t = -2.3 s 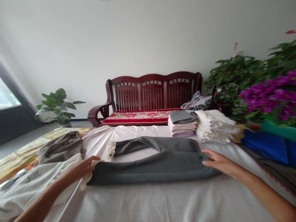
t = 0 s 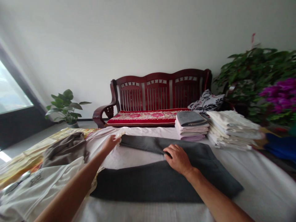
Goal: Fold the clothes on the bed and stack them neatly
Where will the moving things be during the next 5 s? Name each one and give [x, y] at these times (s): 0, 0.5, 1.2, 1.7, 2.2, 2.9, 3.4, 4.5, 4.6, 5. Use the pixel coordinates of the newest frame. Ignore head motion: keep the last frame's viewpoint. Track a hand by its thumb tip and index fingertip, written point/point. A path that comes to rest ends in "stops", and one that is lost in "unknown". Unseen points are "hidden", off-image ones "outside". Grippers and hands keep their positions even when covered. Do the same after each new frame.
dark gray pants with cream lace cuffs: [158, 168] [159, 168] [166, 169] [166, 169] [166, 169] [168, 176] [168, 177] [160, 168] stops
right hand: [166, 154]/[164, 152] [163, 155]/[161, 152] [174, 150]/[173, 143] [193, 151]/[192, 143] [185, 153]/[181, 147] [195, 144]/[199, 145] [197, 142]/[199, 140] [199, 159]/[201, 150] stops

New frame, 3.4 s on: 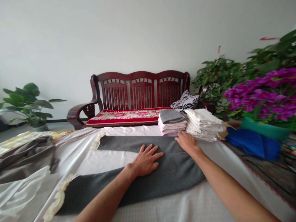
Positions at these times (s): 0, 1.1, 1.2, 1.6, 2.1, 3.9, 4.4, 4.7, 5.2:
dark gray pants with cream lace cuffs: [150, 174] [143, 166] [143, 166] [143, 166] [143, 166] [144, 166] [140, 177] [140, 179] [140, 182]
left hand: [158, 165]/[164, 154] [108, 169]/[110, 158] [105, 170]/[107, 159] [103, 171]/[105, 160] [111, 182]/[115, 166] [86, 149]/[87, 143] [58, 189]/[58, 183] [65, 192]/[62, 190] [68, 180]/[71, 179]
right hand: [177, 138]/[178, 136] [178, 153]/[180, 145] [178, 154]/[180, 145] [179, 154]/[180, 145] [154, 175]/[150, 159] [187, 152]/[188, 149] [195, 156]/[194, 151] [192, 153]/[195, 155] [196, 153]/[193, 155]

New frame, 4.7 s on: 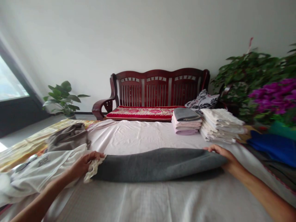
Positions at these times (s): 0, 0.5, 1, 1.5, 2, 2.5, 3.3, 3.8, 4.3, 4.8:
dark gray pants with cream lace cuffs: [155, 164] [155, 166] [156, 164] [155, 153] [155, 153] [156, 154] [161, 155] [155, 153] stops
left hand: [99, 163]/[97, 161] [101, 155]/[101, 155] [103, 157]/[101, 155] [111, 144]/[113, 140] [139, 162]/[143, 157] [133, 161]/[135, 161] [161, 150]/[162, 153] [176, 162]/[176, 148] [130, 158]/[132, 147] [144, 142]/[145, 140]
right hand: [206, 151]/[209, 152] [209, 149]/[207, 151] [204, 148]/[204, 146] [199, 143]/[201, 140] [195, 160]/[194, 162] [195, 160]/[197, 164] [194, 137]/[189, 139] [186, 151]/[186, 141] [187, 150]/[187, 142] [186, 142]/[185, 137]

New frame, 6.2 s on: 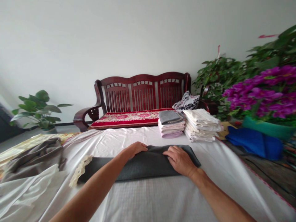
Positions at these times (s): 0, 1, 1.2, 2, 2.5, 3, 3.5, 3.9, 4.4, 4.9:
dark gray pants with cream lace cuffs: [141, 163] [141, 164] [142, 164] [142, 163] [136, 160] [136, 160] [134, 163] stops
left hand: [148, 150]/[149, 152] [150, 148]/[148, 152] [149, 147]/[148, 151] [149, 150]/[148, 151] [161, 159]/[164, 148] [164, 171]/[170, 160] [163, 171]/[170, 160] [159, 171]/[165, 158] [114, 169]/[120, 156] [97, 179]/[104, 170]
right hand: [169, 156]/[164, 155] [181, 146]/[183, 140] [182, 147]/[183, 140] [182, 152]/[184, 143] [182, 148]/[186, 147] [183, 147]/[186, 144] [172, 145]/[170, 141] [170, 154]/[169, 145] stops

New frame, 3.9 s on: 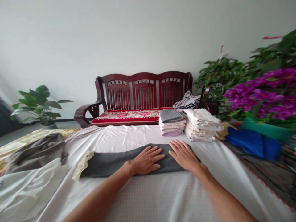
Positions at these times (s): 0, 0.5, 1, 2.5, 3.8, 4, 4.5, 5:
dark gray pants with cream lace cuffs: [135, 156] [135, 156] [135, 156] [143, 159] [144, 158] stops
left hand: [160, 167]/[165, 156] [116, 165]/[121, 152] [100, 174]/[106, 165] [100, 143]/[100, 142] [141, 176]/[147, 178] [145, 182]/[151, 177] [154, 166]/[153, 171] [156, 190]/[159, 177]
right hand: [171, 152]/[169, 143] [171, 152]/[169, 144] [171, 151]/[170, 143] [186, 141]/[180, 139] [157, 168]/[158, 168] [158, 161]/[157, 164] [161, 161]/[156, 163] [166, 166]/[159, 163]

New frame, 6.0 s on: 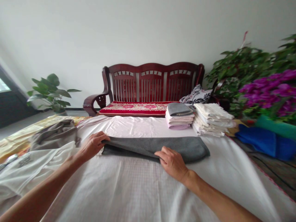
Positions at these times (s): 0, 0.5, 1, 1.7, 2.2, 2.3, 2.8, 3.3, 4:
left hand: [105, 142]/[110, 141] [102, 152]/[109, 151] [147, 155]/[150, 157] [165, 167]/[168, 165] [166, 167]/[168, 166] [167, 167]/[169, 166] [166, 169]/[172, 165] [159, 159]/[161, 145] [107, 152]/[115, 149]
right hand: [163, 156]/[156, 156] [161, 160]/[154, 156] [168, 140]/[166, 135] [169, 140]/[167, 140] [168, 146]/[166, 144] [167, 144]/[164, 141] [173, 136]/[172, 135] [178, 146]/[177, 137] [188, 162]/[181, 159]

